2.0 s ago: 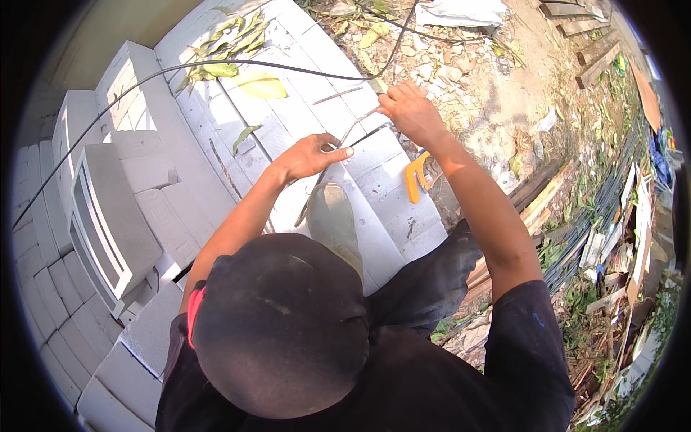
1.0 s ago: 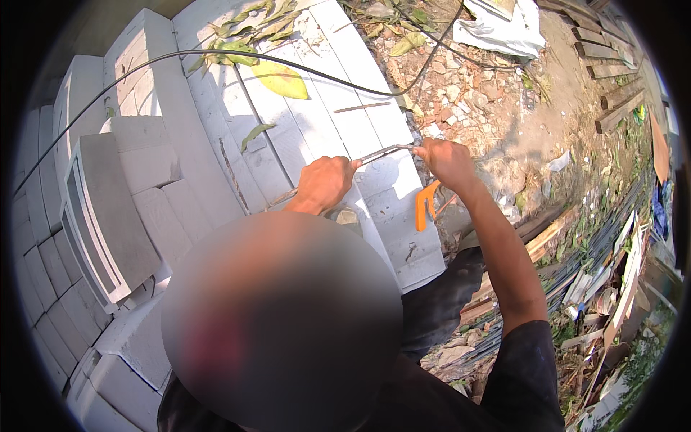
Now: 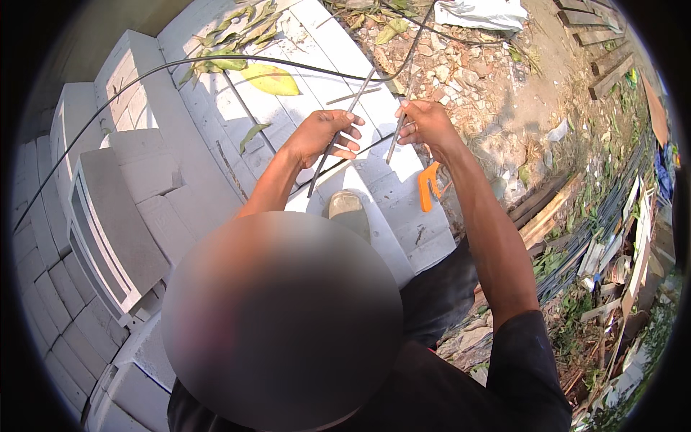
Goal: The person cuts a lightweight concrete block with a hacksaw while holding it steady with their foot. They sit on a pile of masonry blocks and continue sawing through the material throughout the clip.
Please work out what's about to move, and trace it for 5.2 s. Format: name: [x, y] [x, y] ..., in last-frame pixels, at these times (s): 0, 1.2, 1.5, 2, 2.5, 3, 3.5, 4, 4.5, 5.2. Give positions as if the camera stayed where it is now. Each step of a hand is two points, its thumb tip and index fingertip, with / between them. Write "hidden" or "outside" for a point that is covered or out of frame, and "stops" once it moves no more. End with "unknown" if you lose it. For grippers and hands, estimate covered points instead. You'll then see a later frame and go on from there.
longer thin metal rod: [339, 132] [360, 150] [362, 154] [363, 157] [345, 140] [340, 139] [351, 140] [354, 144] [348, 144] [365, 154]
shorter thin metal rod: [397, 132] [373, 115] [371, 117] [371, 120] [327, 110] [321, 116] [331, 116] [333, 122] [324, 126] [343, 137]
left hand: [353, 114]/[362, 126] [370, 136]/[372, 149] [371, 141]/[373, 152] [373, 146]/[375, 156] [345, 126]/[353, 132] [344, 133]/[355, 138] [355, 136]/[363, 139] [360, 143]/[367, 149] [354, 144]/[364, 145] [363, 167]/[353, 166]
right hand: [402, 101]/[398, 117] [373, 108]/[373, 126] [371, 108]/[373, 126] [370, 115]/[369, 128] [374, 159]/[382, 153] [360, 166]/[365, 164] [369, 169]/[368, 173] [368, 168]/[377, 162] [363, 160]/[367, 157] [372, 166]/[374, 162]

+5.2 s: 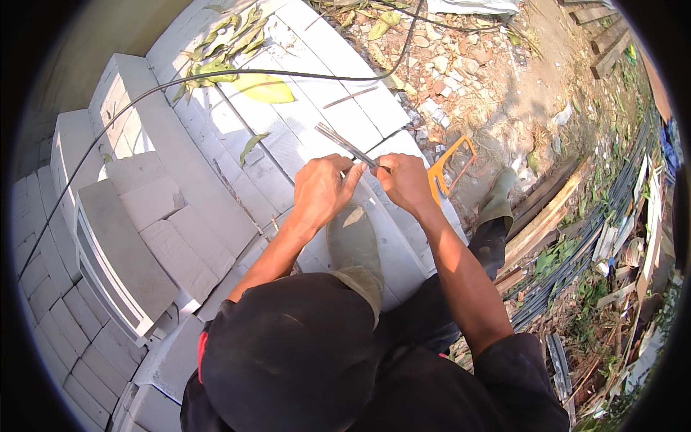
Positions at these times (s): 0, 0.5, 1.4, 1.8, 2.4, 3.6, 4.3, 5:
longer thin metal rod: [365, 159] [358, 147] [345, 138] [347, 129] [352, 132] [369, 142] [374, 158] [377, 165]
shorter thin metal rod: [340, 144] [349, 148] [333, 138] [335, 132] [338, 143] [351, 159] [323, 174] [349, 120]
left hand: [363, 174]/[353, 173] [348, 146]/[335, 157] [325, 139]/[323, 166] [331, 138]/[331, 163] [334, 148]/[331, 170] [345, 159]/[342, 177] [330, 168]/[322, 167] [349, 107]/[337, 103]
right hand: [373, 171]/[376, 166] [393, 117]/[396, 107] [378, 160]/[377, 154] [369, 141]/[369, 131] [355, 143]/[361, 144] [388, 122]/[379, 129] [386, 134]/[384, 143] [390, 142]/[389, 153]

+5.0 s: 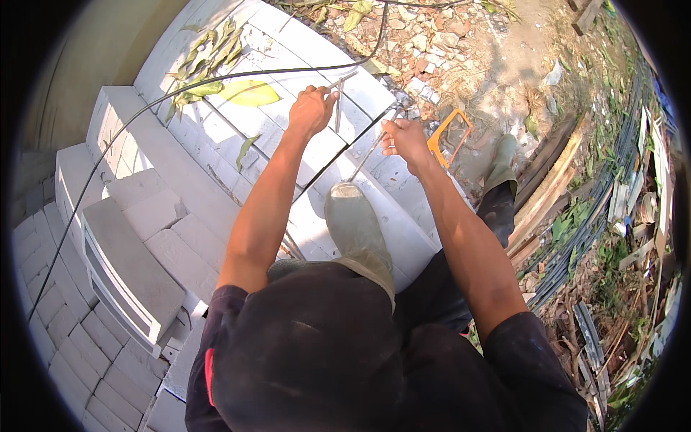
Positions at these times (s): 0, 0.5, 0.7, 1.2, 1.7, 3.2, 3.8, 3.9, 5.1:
orange hacksaw: [447, 132] [447, 132] [447, 132] [447, 132] [447, 132] [493, 145] [385, 176] [387, 177] [382, 194]
left hand: [336, 94]/[325, 94] [342, 155]/[337, 156] [353, 142]/[347, 143] [366, 138]/[357, 143] [365, 133]/[357, 138] [376, 125]/[366, 123] [335, 75]/[326, 95] [330, 85]/[321, 106] [385, 138]/[368, 122]
right hand: [381, 121]/[383, 133] [375, 114]/[379, 126] [376, 117]/[380, 129] [382, 120]/[383, 132] [386, 119]/[384, 132] [498, 232]/[504, 206] [414, 267]/[424, 229] [411, 267]/[422, 229] [406, 289]/[414, 242]

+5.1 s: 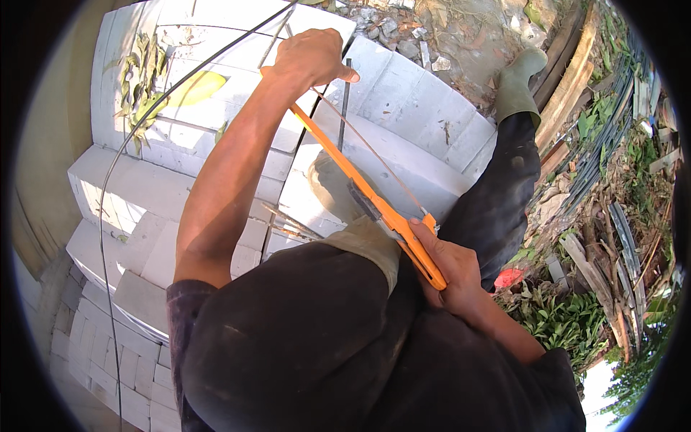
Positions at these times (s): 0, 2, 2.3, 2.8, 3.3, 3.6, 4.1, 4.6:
orange hacksaw: [358, 184] hidden hidden [650, 95] [613, 76] [509, 188] [360, 180] [355, 173]
longer thin metal rod: [344, 105] [350, 105] [329, 106] [335, 109] stops
left hand: [352, 81]/[325, 70] [352, 87]/[347, 92] [340, 86]/[335, 90] [330, 97]/[325, 104] [339, 91]/[334, 98] [294, 52]/[286, 66] [337, 87]/[308, 84] [338, 82]/[322, 89]

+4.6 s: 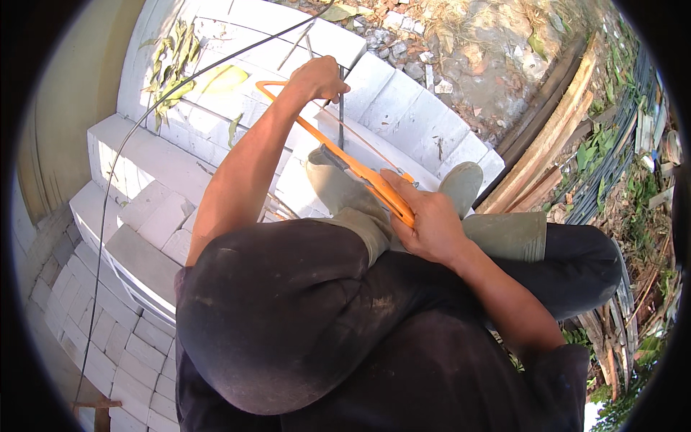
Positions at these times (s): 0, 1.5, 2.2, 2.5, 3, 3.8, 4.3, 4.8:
orange hacksaw: [340, 153] [331, 151] [306, 147] [309, 147] [309, 145] [319, 162] [323, 151] [322, 149]
longer thin metal rod: [341, 110] [337, 108] [308, 102] stops
left hand: [343, 89]/[330, 94] [336, 83]/[323, 90] [308, 74]/[300, 85] [315, 73]/[304, 86] [317, 74]/[306, 85] [311, 77]/[301, 89] [261, 110]/[267, 119] [309, 113]/[312, 119]
right hand: [396, 220]/[388, 173] [385, 219]/[380, 170] [365, 201]/[353, 156] [367, 206]/[357, 159] [377, 200]/[359, 154] [396, 224]/[378, 176] [394, 226]/[384, 177] [376, 207]/[384, 175]

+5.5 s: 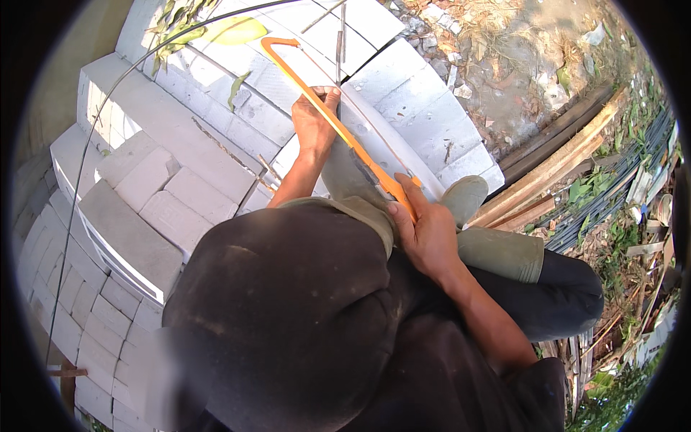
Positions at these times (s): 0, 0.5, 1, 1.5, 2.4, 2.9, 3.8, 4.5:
orange hacksaw: [345, 134] [345, 127] [354, 141] [350, 142] [335, 115] [332, 115] [334, 113] [334, 126]
right hand: [392, 204]/[401, 177] [392, 197]/[402, 172] [395, 212]/[407, 185] [395, 213]/[409, 190] [384, 187]/[396, 162] [381, 183]/[390, 162] [375, 190]/[395, 165] [380, 212]/[396, 185]

